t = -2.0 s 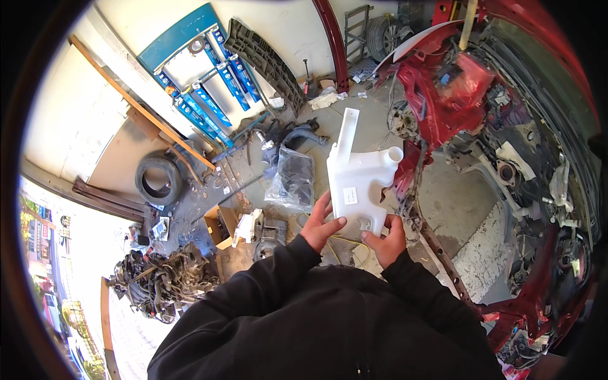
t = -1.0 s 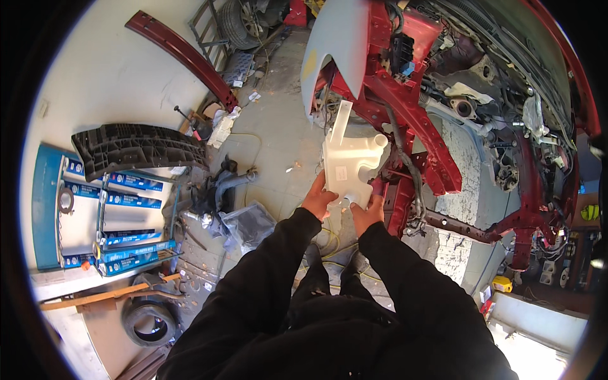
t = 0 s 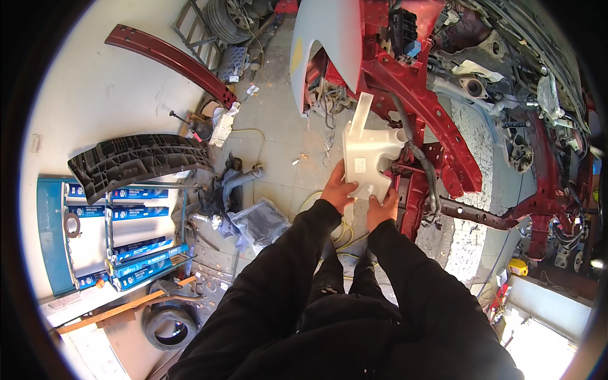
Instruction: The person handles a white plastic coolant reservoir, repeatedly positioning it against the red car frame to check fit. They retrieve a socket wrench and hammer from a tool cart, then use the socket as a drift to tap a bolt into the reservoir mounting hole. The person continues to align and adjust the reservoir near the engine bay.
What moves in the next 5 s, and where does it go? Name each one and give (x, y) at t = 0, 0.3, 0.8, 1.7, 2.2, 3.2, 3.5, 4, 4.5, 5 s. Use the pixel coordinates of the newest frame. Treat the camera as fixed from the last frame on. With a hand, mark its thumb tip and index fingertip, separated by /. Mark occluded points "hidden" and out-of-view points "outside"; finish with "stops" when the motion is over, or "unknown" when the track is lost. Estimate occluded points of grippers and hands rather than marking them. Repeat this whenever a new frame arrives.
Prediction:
left hand: (356, 184)/(347, 158) (359, 186)/(351, 159) (359, 185)/(350, 161) (357, 172)/(349, 156) (357, 161)/(346, 150) (354, 159)/(348, 147) (357, 162)/(350, 148) (358, 166)/(350, 152) (357, 169)/(349, 153) (362, 174)/(351, 157)
right hand: (372, 197)/(386, 187) (375, 198)/(386, 188) (374, 194)/(381, 185) (376, 193)/(383, 181) (375, 188)/(380, 181) (400, 247)/(397, 240) (404, 249)/(399, 241) (407, 254)/(399, 244) (403, 252)/(397, 243) (400, 250)/(396, 242)

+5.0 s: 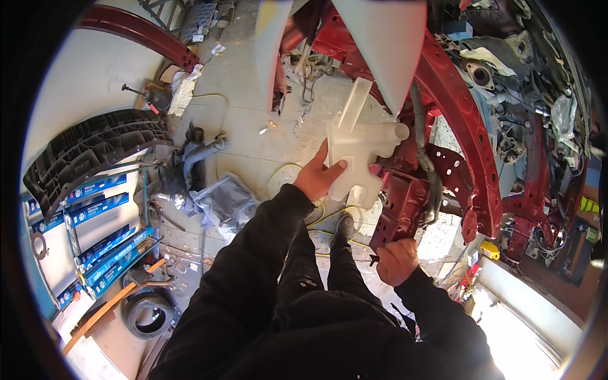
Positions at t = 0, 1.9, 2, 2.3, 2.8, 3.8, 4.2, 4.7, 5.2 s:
white plastic coolant reservoir: (357, 152) (298, 192) (297, 192) (293, 203) (286, 221) (260, 216) (267, 235) (311, 215) (318, 182)
left hand: (344, 168)/(331, 142) (295, 192)/(279, 167) (295, 194)/(279, 169) (292, 207)/(273, 181) (278, 224)/(270, 195) (250, 217)/(239, 198) (264, 242)/(239, 218) (308, 215)/(281, 184) (311, 184)/(292, 150)
right hand: (383, 260)/(380, 253) (386, 259)/(384, 250) (387, 259)/(384, 251) (387, 259)/(384, 248) (385, 257)/(383, 247) (389, 258)/(386, 246) (382, 254)/(382, 245) (382, 255)/(383, 250) (406, 268)/(411, 258)

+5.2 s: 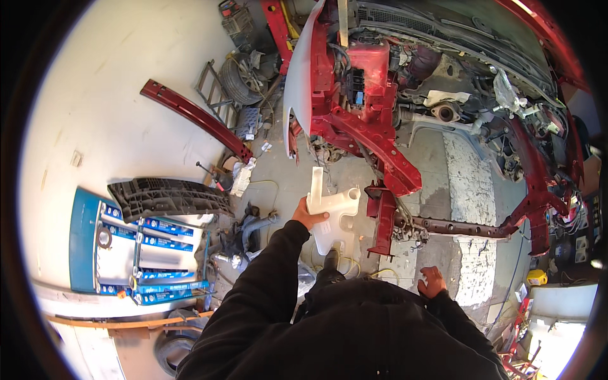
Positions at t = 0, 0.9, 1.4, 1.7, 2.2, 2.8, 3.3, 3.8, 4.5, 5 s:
white plastic coolant reservoir: (333, 215) (334, 203) (340, 207) (338, 207) (322, 199) (330, 194) (330, 187) (333, 179) (361, 183) (364, 187)
left hand: (326, 214)/(315, 197) (328, 201)/(322, 187) (333, 208)/(322, 191) (330, 207)/(326, 186) (314, 197)/(322, 181) (320, 188)/(330, 173) (310, 180)/(326, 165) (324, 190)/(338, 181) (338, 195)/(352, 196) (341, 205)/(354, 198)
right hand: (419, 282)/(421, 272) (394, 318)/(395, 313) (370, 282)/(367, 280) (373, 269)/(367, 270) (352, 266)/(364, 275) (306, 207)/(323, 215) (310, 209)/(321, 212) (320, 211)/(332, 211) (339, 207)/(348, 207) (345, 211)/(354, 212)

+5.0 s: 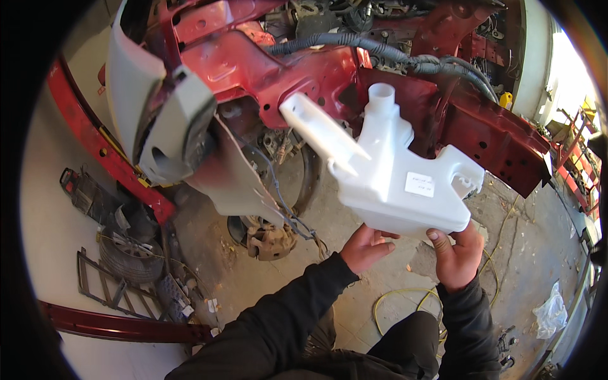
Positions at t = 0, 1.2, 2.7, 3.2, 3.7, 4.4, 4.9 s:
white plastic coolant reservoir: (401, 175) (505, 182) (484, 257) (488, 254) (486, 254) (472, 256) (459, 234)
left hand: (393, 244)/(396, 215) (426, 185)/(417, 184) (404, 178)/(404, 187) (409, 176)/(409, 182) (411, 182)/(410, 186) (406, 174)/(411, 183) (414, 173)/(420, 184)
right hand: (432, 228)/(442, 211) (536, 267)/(529, 234) (484, 323)/(490, 301) (488, 322)/(490, 297) (485, 321)/(487, 298) (474, 314)/(480, 292) (474, 302)/(481, 277)

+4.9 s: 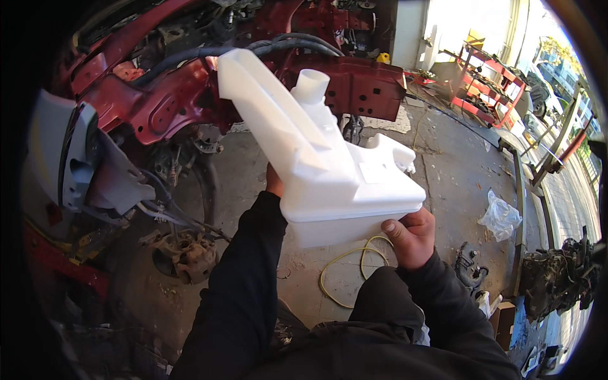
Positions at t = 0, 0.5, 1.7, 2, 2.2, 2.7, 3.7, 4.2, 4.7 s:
white plastic coolant reservoir: (337, 173) (337, 178) (317, 173) (324, 171) (333, 166) (352, 157) (348, 150) (372, 140) (344, 141)
left hand: (290, 147)/(300, 154) (293, 144)/(303, 152) (280, 159)/(291, 166) (287, 151)/(297, 158) (294, 147)/(302, 154) (290, 151)/(299, 156) (306, 185)/(306, 186) (323, 175)/(322, 178) (316, 168)/(320, 174)
right hand: (385, 225)/(381, 202) (381, 223)/(377, 202) (364, 223)/(364, 203) (368, 222)/(367, 202) (376, 218)/(374, 197) (389, 211)/(387, 193) (390, 211)/(385, 188) (421, 201)/(411, 175) (396, 200)/(387, 182)

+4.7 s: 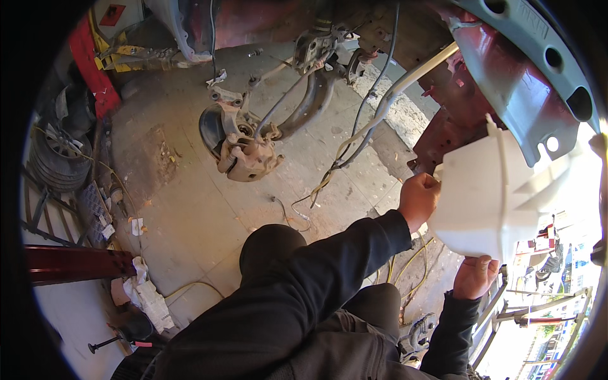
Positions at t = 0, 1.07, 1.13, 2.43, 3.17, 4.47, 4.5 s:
white plastic coolant reservoir: (489, 195) (412, 173) (413, 172) (429, 153) (435, 147) (453, 172) (454, 171)
left hand: (442, 184)/(439, 190) (406, 156)/(411, 157) (408, 158)/(413, 158) (427, 161)/(430, 162) (428, 160)/(432, 162) stops
right hand: (487, 260)/(488, 243) (429, 227)/(441, 209) (430, 226)/(443, 209) (447, 212)/(458, 199) (452, 205)/(460, 192) (467, 205)/(471, 195) (468, 205)/(471, 194)

